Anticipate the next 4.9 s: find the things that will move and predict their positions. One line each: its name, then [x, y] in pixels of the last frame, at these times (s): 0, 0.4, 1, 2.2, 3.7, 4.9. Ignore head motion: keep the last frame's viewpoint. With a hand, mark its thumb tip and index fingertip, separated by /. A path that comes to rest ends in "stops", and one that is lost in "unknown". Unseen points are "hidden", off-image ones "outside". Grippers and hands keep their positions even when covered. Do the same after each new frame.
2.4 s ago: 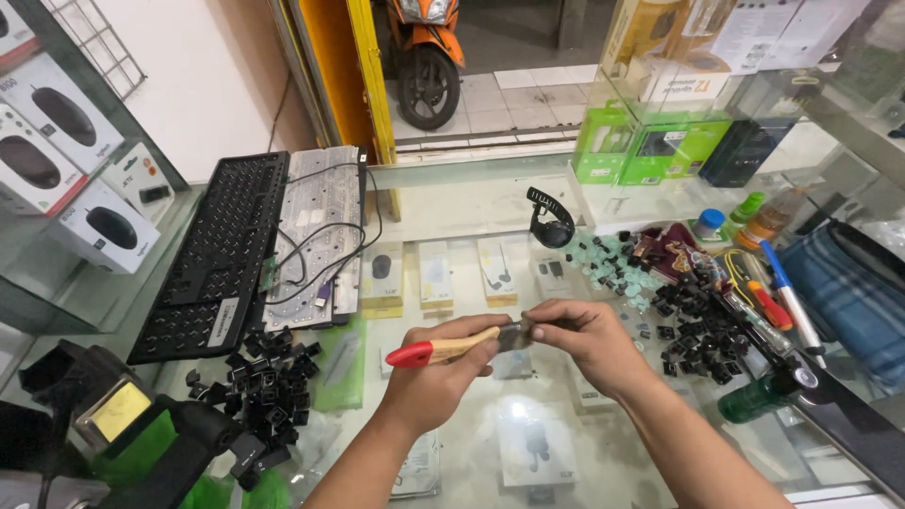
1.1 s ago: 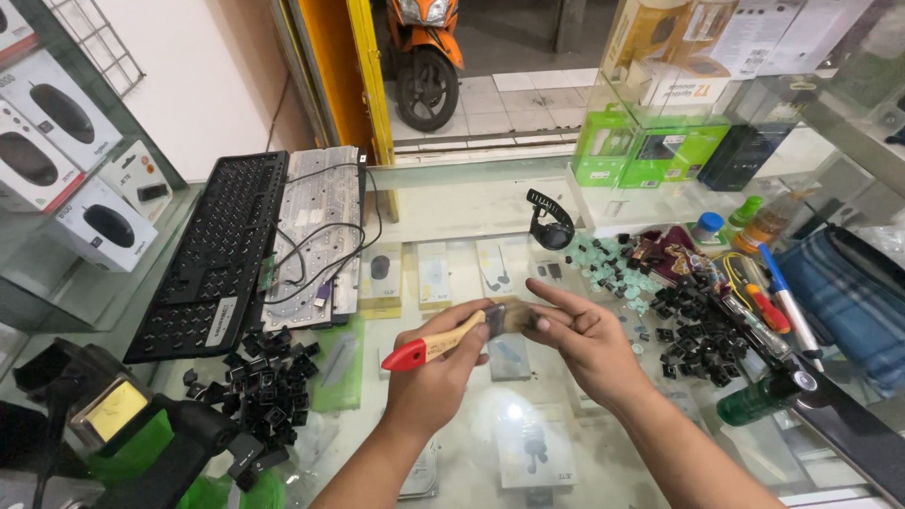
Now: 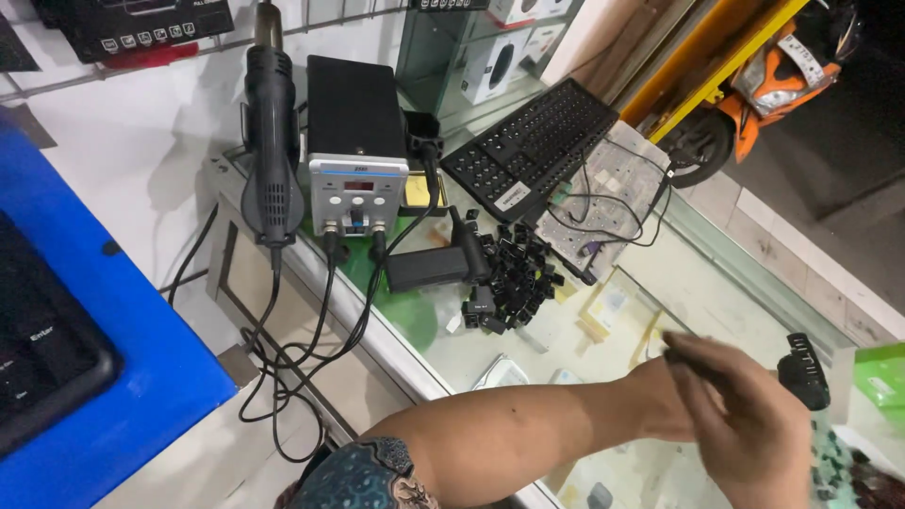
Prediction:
wooden paintbrush with red tip: [717, 414] [709, 418] [696, 406] [691, 362] [717, 401] [739, 429]
black keycap: [672, 355] [538, 251] hidden hidden hidden hidden
black keycap: hidden hidden hidden [743, 424] [751, 436] [755, 438]
left hand: [709, 409]/[719, 418] [715, 397]/[726, 385] [703, 409]/[735, 404] [732, 386]/[744, 378] [746, 421]/[762, 409] [772, 449]/[798, 436]
right hand: [673, 366]/[670, 346] [556, 272]/[540, 256] outside [753, 431]/[741, 409] [745, 446]/[776, 414] [762, 450]/[763, 437]

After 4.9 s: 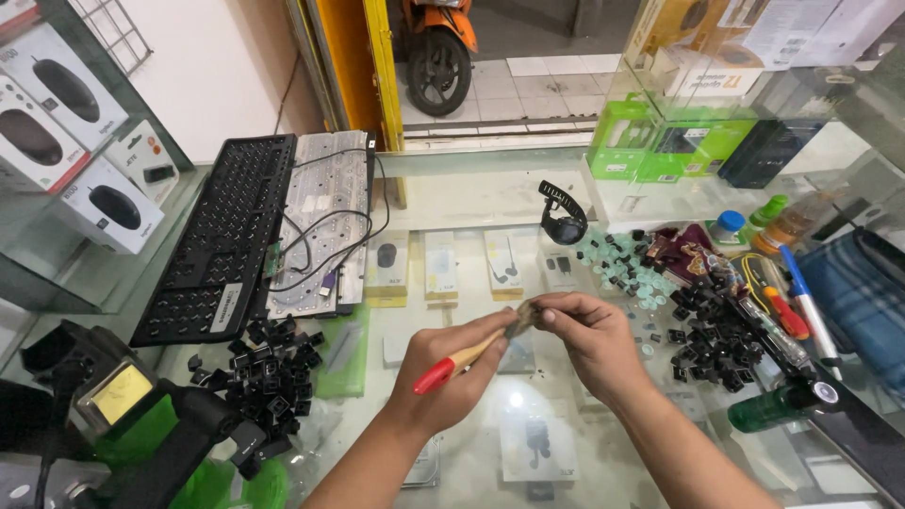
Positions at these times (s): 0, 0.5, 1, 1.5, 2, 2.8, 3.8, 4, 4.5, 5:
wooden paintbrush with red tip: [471, 352] [464, 345] [463, 320] [442, 296] [463, 323] [457, 317] [468, 325] [467, 324] [474, 329] [472, 332]
black keycap: [534, 312] [542, 318] [535, 309] [557, 286] [224, 395] hidden hidden hidden hidden hidden
black keycap: hidden hidden hidden hidden hidden hidden [604, 304] [560, 319] [560, 315] [542, 327]
left hand: [502, 344]/[511, 314] [495, 333]/[508, 309] [478, 315]/[493, 294] [455, 299]/[463, 268] [470, 316]/[477, 290] [471, 310]/[478, 282] [487, 319]/[492, 292] [486, 319]/[491, 293] [495, 330]/[497, 295] [496, 325]/[507, 303]
right hand: [544, 317]/[538, 305] [548, 317]/[545, 303] [549, 312]/[554, 286] [563, 294]/[575, 264] [240, 405]/[231, 397] [674, 289]/[676, 274] [608, 299]/[600, 282] [564, 315]/[555, 299] [559, 321]/[551, 305] [545, 340]/[551, 291]

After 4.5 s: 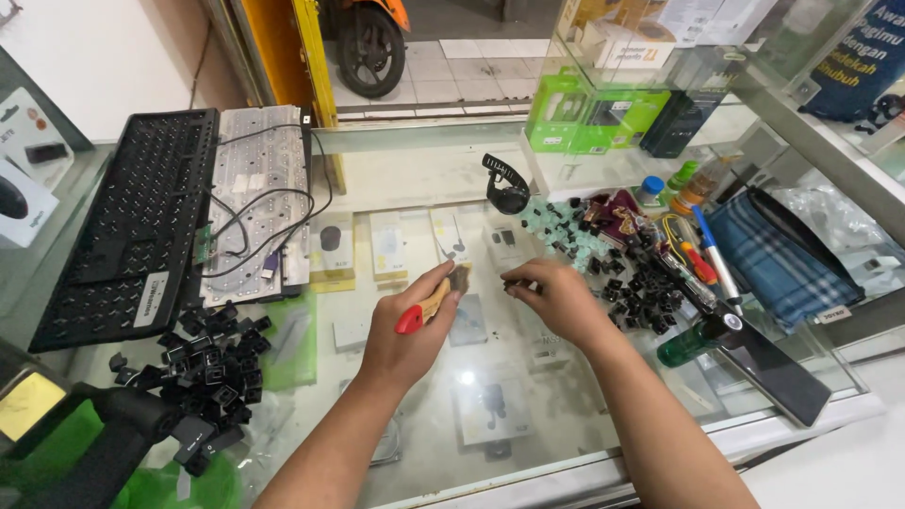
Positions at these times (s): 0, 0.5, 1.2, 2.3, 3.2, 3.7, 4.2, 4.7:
wooden paintbrush with red tip: [431, 301] [430, 304] [464, 346] [435, 324] [429, 324] [428, 313] [454, 327] [450, 324]
black keycap: [511, 284] [494, 297] [499, 288] [496, 300] [514, 290] [511, 293] [509, 282] [510, 280]
left hand: [452, 300]/[452, 267] [453, 295]/[462, 274] [480, 333]/[501, 303] [462, 323]/[480, 302] [465, 311]/[479, 285] [457, 304]/[467, 281] [473, 320]/[488, 299] [475, 315]/[488, 288]
right hand: [510, 290]/[501, 276] [498, 308]/[501, 261] [512, 293]/[513, 248] [510, 304]/[511, 248] [516, 286]/[505, 271] [513, 287]/[503, 276] [515, 282]/[501, 265] [517, 282]/[503, 265]

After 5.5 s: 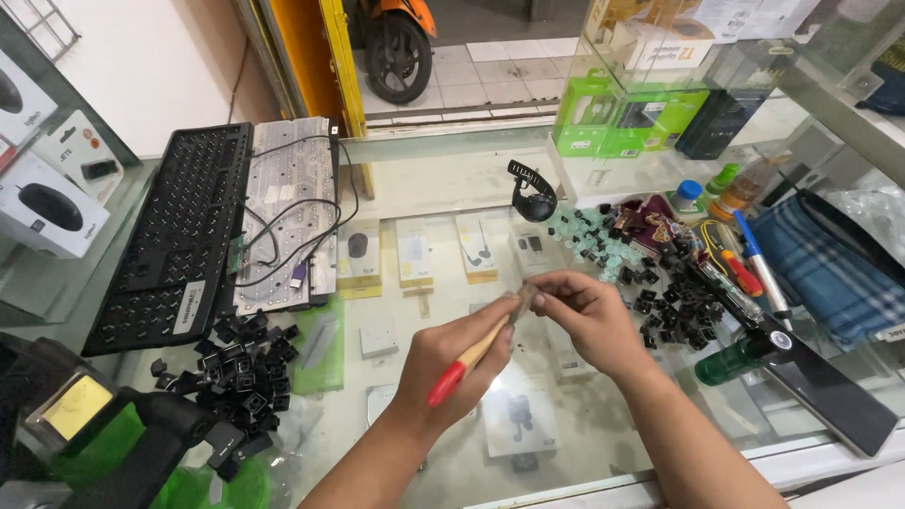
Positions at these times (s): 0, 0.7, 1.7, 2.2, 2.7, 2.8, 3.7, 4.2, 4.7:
wooden paintbrush with red tip: [478, 348] [481, 351] [473, 362] [480, 354] [467, 334] [474, 325] [469, 311] [444, 308] [440, 312]
black keycap: [532, 294] [536, 292] [534, 294] [544, 289] [542, 294] [542, 296] [203, 362] hidden hidden
left hand: [503, 335]/[514, 301] [502, 341]/[519, 309] [505, 337]/[516, 303] [511, 340]/[522, 307] [493, 324]/[505, 293] [486, 322]/[500, 295] [457, 310]/[480, 276] [443, 303]/[461, 268] [457, 301]/[467, 276]
right hand: [535, 302]/[526, 283] [540, 300]/[529, 284] [538, 305]/[533, 291] [544, 303]/[544, 272] [551, 299]/[549, 267] [550, 294]/[550, 263] [224, 363]/[204, 361] [515, 368]/[500, 361] [647, 301]/[650, 287]

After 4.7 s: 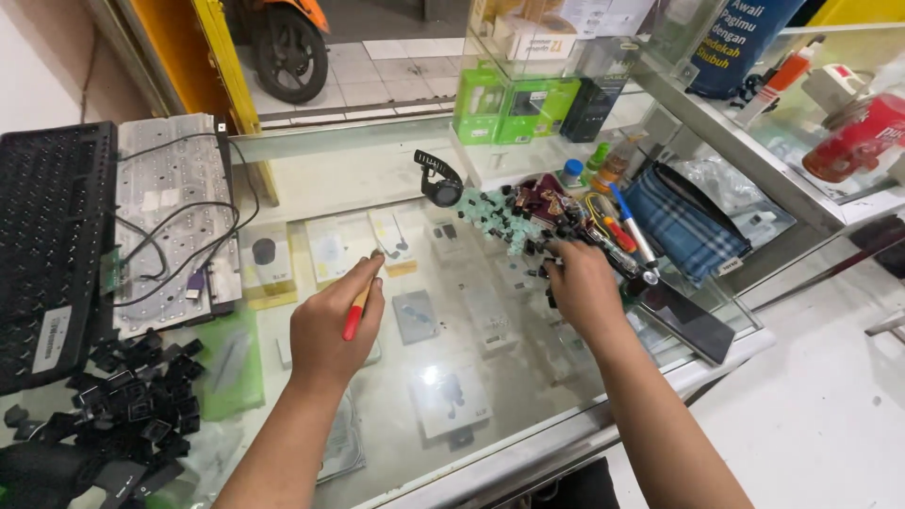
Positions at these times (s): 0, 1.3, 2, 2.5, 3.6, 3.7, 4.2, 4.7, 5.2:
wooden paintbrush with red tip: [361, 298] [382, 322] [370, 314] [369, 319] [388, 325] [375, 318] [376, 320] [374, 325] [362, 323]
black keycap: [549, 259] [431, 270] [434, 275] [434, 272] [433, 273] [435, 271] [436, 265] [438, 265] [434, 282]
left hand: [376, 286]/[384, 260] [407, 299]/[415, 272] [404, 300]/[415, 279] [401, 302]/[414, 287] [411, 303]/[423, 278] [409, 300]/[422, 276] [410, 301]/[420, 273] [407, 298]/[417, 276] [400, 299]/[415, 280]
right hand: [549, 266]/[550, 254] [437, 270]/[424, 254] [440, 279]/[429, 265] [441, 275]/[430, 262] [443, 271]/[429, 257] [443, 269]/[429, 251] [446, 267]/[424, 243] [449, 269]/[426, 250] [441, 283]/[427, 267]

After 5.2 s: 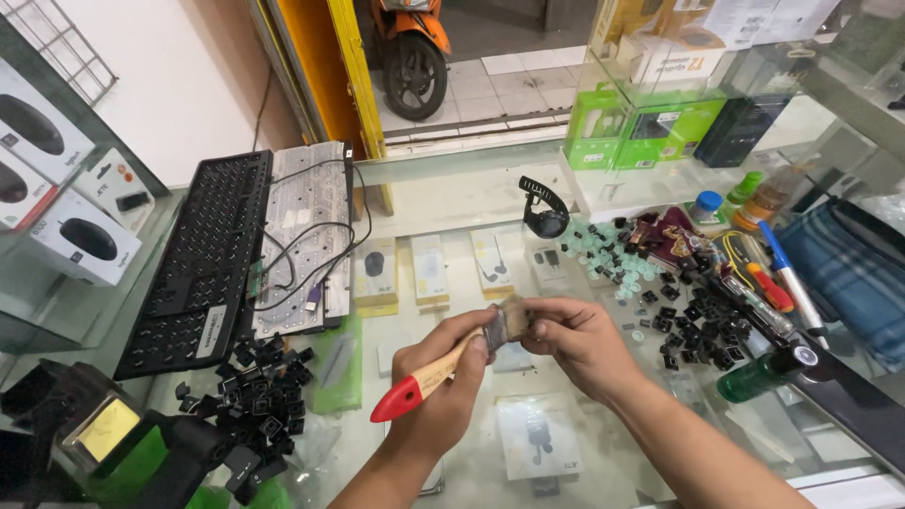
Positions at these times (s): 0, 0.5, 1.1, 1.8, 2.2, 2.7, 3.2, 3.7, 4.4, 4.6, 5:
wooden paintbrush with red tip: [445, 365] [512, 404] [496, 395] [479, 374] [482, 362] [502, 319] [487, 325] [459, 328] [464, 332] [459, 332] [443, 335]
black keycap: [526, 322] [539, 318] [531, 319] [535, 316] [535, 310] [461, 343] [192, 385] hidden hidden hidden hidden
black keycap: hidden hidden hidden hidden hidden hidden hidden hidden [642, 289] [594, 279] [519, 298]
left hand: [485, 345]/[503, 326] [522, 374]/[543, 350] [516, 367]/[525, 332] [502, 350]/[509, 321] [506, 351]/[518, 324] [481, 312]/[485, 291] [476, 307]/[482, 301] [459, 326]/[467, 287] [467, 324]/[475, 297] [472, 329]/[474, 289] [472, 326]/[479, 298]
right hand: [534, 325]/[520, 304] [541, 304]/[527, 297] [536, 310]/[516, 307] [537, 309]/[515, 308] [539, 307]/[519, 305] [466, 346]/[458, 332] [210, 384]/[186, 372] [616, 283]/[596, 245] [637, 301]/[638, 289] [600, 292]/[600, 258] [526, 309]/[519, 280]

